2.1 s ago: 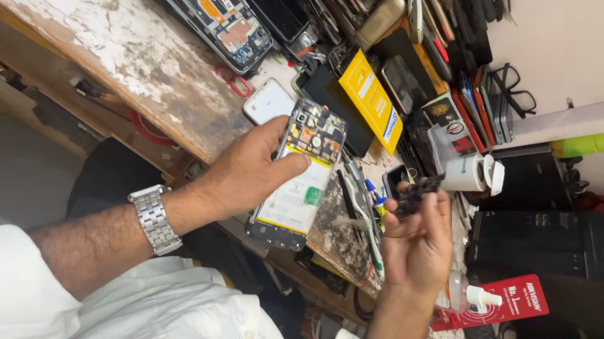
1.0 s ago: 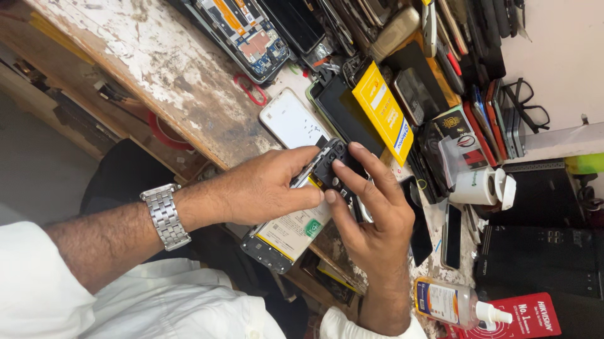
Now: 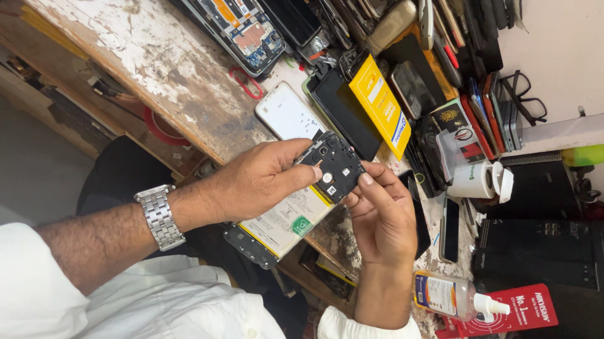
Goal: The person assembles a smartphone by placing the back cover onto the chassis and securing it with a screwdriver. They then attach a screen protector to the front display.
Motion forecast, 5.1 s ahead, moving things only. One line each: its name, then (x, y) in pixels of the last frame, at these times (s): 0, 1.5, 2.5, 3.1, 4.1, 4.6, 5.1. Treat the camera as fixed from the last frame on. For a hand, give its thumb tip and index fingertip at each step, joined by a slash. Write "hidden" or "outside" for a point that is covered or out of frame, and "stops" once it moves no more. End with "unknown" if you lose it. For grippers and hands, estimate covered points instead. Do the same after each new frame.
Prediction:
open smartphone chassis with white battery: (294, 202) (294, 204) (292, 201) (290, 197) (280, 132) stops
black plastic motherboard cover: (333, 167) (332, 171) (329, 174) (328, 163) (291, 85) stops
left hand: (318, 173)/(325, 175) (318, 188)/(324, 177) (313, 191)/(309, 178) (313, 175)/(315, 168) (287, 108)/(264, 41) (294, 127)/(279, 26) (293, 128)/(299, 76)
right hand: (369, 180)/(362, 165) (365, 188)/(359, 170) (361, 189)/(358, 173) (363, 175)/(357, 161) (359, 167)/(369, 168) (350, 157)/(356, 142) (348, 155)/(352, 142)

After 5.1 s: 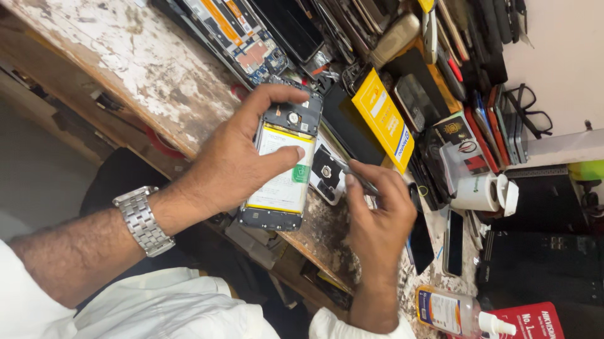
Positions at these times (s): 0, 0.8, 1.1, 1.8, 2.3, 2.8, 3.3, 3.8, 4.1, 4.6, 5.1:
open smartphone chassis with white battery: (282, 157) (282, 158) (281, 159) (280, 161) (277, 171) (276, 173) stops
black plastic motherboard cover: (293, 109) (299, 107) (297, 108) (299, 110) (300, 126) (301, 129) (300, 129) (299, 130) (299, 130) (296, 131) (293, 128)
silver precision screwdriver: (363, 181) (354, 185) (354, 186) (358, 187) (364, 181) (358, 181) (358, 180) (356, 181) (356, 180) (352, 178) (351, 171)
left hand: (295, 154)/(301, 102) (307, 153)/(311, 146) (306, 152)/(308, 147) (307, 157)/(316, 144) (288, 158)/(306, 88) stops
right hand: (351, 177)/(356, 164) (344, 189)/(352, 175) (345, 191)/(355, 176) (347, 193)/(359, 182) (362, 189)/(369, 181) (353, 188)/(360, 178) (353, 188)/(359, 178) (353, 190)/(357, 180) (353, 189)/(358, 179) (350, 180)/(355, 167) (363, 168)/(368, 145)

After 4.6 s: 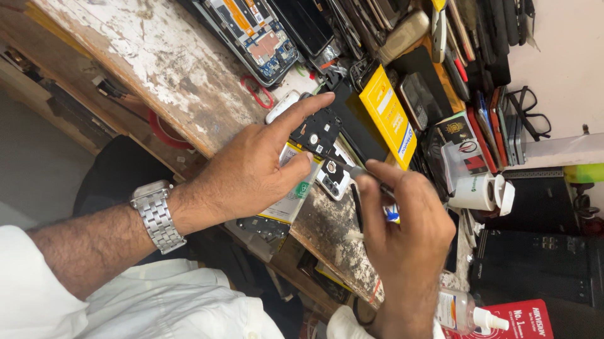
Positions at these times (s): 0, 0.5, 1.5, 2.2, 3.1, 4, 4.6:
open smartphone chassis with white battery: (289, 170) (289, 170) (290, 163) (294, 152) (297, 154) (288, 162) (285, 164)
black plastic motherboard cover: (314, 129) (312, 127) (308, 120) (304, 106) (312, 104) (310, 119) (310, 121)
silver precision screwdriver: (367, 177) (367, 171) (370, 162) (358, 145) (377, 171) (349, 162) (335, 155)
left hand: (306, 160)/(326, 90) (306, 159)/(327, 90) (299, 150)/(310, 83) (299, 134)/(317, 94) (321, 145)/(324, 143) (303, 162)/(292, 57) (304, 165)/(291, 59)
right hand: (365, 180)/(371, 166) (379, 168)/(385, 146) (369, 164)/(381, 148) (352, 139)/(364, 135) (371, 174)/(399, 171) (342, 166)/(371, 166) (330, 152)/(350, 132)

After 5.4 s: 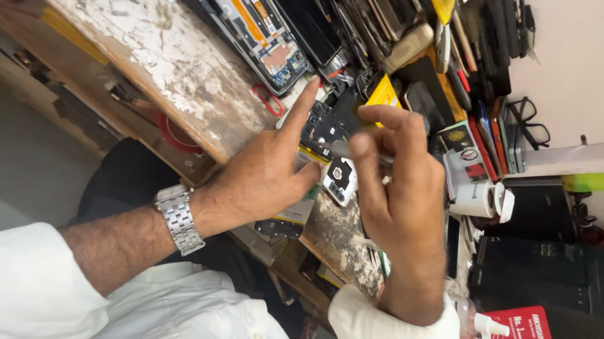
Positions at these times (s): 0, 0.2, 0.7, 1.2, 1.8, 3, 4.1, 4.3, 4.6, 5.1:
open smartphone chassis with white battery: (301, 169) (302, 170) (299, 168) (289, 137) (302, 150) (306, 152) (303, 166) (302, 164) stops
black plastic motherboard cover: (324, 129) (324, 129) (321, 126) (292, 84) (309, 102) (319, 104) (324, 127) (323, 125) (324, 123) (320, 121)
silver precision screwdriver: (352, 151) (352, 151) (350, 148) (376, 165) (376, 155) (380, 180) (365, 159) (362, 156) stops
left hand: (318, 171)/(307, 73) (317, 172)/(307, 76) (312, 168)/(298, 70) (294, 128)/(256, 39) (315, 140)/(319, 77) (328, 149)/(333, 134) (323, 165)/(336, 91) (317, 164)/(328, 93) (324, 160)/(337, 86) (322, 157)/(335, 82)
right hand: (355, 142)/(369, 120) (357, 140)/(368, 117) (335, 146)/(373, 115) (370, 160)/(394, 149) (367, 148)/(389, 139) (374, 180)/(409, 176) (362, 155)/(381, 141) (359, 150)/(387, 126) (365, 144)/(385, 123) (359, 153)/(385, 121)

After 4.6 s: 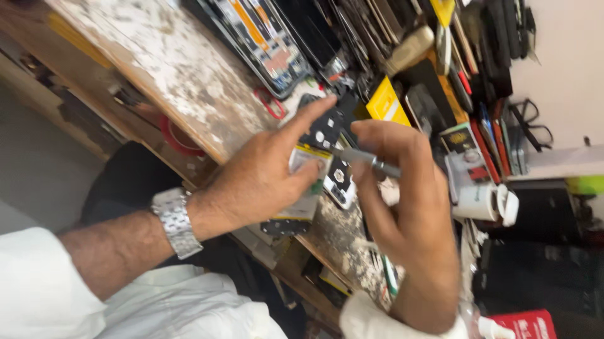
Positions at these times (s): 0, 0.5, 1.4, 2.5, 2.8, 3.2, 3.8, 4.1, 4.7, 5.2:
open smartphone chassis with white battery: (304, 166) (302, 164) (300, 140) (308, 149) (307, 149) (306, 151) (300, 163) stops
black plastic motherboard cover: (323, 126) (319, 124) (300, 91) (319, 97) (319, 98) (318, 104) (322, 118) stops
silver precision screwdriver: (362, 158) (362, 154) (376, 153) (387, 169) (384, 171) (393, 162) (373, 120) (372, 118) (357, 97) (358, 93)
left hand: (323, 163)/(335, 89) (321, 160)/(333, 85) (307, 130)/(301, 67) (330, 139)/(331, 135) (327, 141)/(329, 137) (328, 146)/(335, 118) (327, 159)/(339, 141) (323, 163)/(337, 142) (320, 162)/(336, 141) (317, 162)/(332, 143)
right hand: (364, 146)/(384, 125) (358, 155)/(385, 123) (369, 145)/(385, 139) (379, 167)/(410, 166) (376, 169)/(408, 170) (389, 161)/(422, 166) (365, 118)/(398, 121) (362, 113)/(396, 118) (353, 97)/(370, 74) (356, 86)/(367, 65)

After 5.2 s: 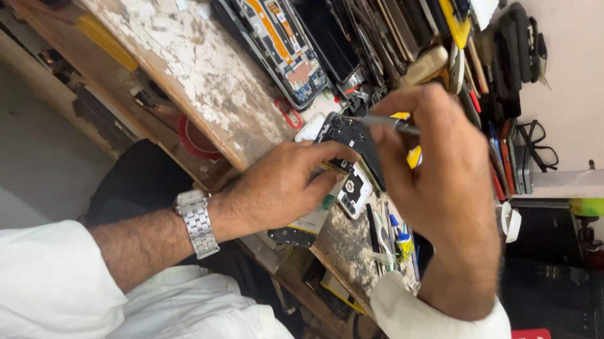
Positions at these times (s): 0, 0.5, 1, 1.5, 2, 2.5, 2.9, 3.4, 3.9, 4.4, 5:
open smartphone chassis with white battery: (316, 180) (316, 179) (319, 177) (318, 178) (321, 161) (324, 161) (323, 163) (326, 165) (324, 174) stops
black plastic motherboard cover: (342, 137) (341, 136) (343, 133) (338, 133) (328, 111) (332, 113) (332, 115) (336, 120) (343, 130) (343, 131) (342, 136)
silver precision screwdriver: (383, 122) (385, 120) (382, 123) (378, 109) (399, 171) (391, 172) (393, 165) (394, 158) (408, 181) (400, 185) (406, 185)
left hand: (335, 179)/(349, 161) (337, 180)/(352, 161) (332, 176)/(349, 158) (340, 173)/(352, 156) (335, 146)/(337, 134) (337, 148)/(338, 136) (336, 150)/(337, 138) (340, 149)/(335, 78) (347, 159)/(358, 149) (344, 159)/(345, 155) (344, 162)/(357, 129)
right hand: (381, 116)/(394, 98) (386, 105)/(403, 86) (371, 112)/(390, 86) (366, 110)/(388, 93) (391, 166)/(407, 162) (381, 166)/(396, 162) (382, 159)/(397, 156) (385, 154)/(401, 150) (406, 183)/(437, 189) (394, 185)/(426, 186) (397, 185)/(430, 193)

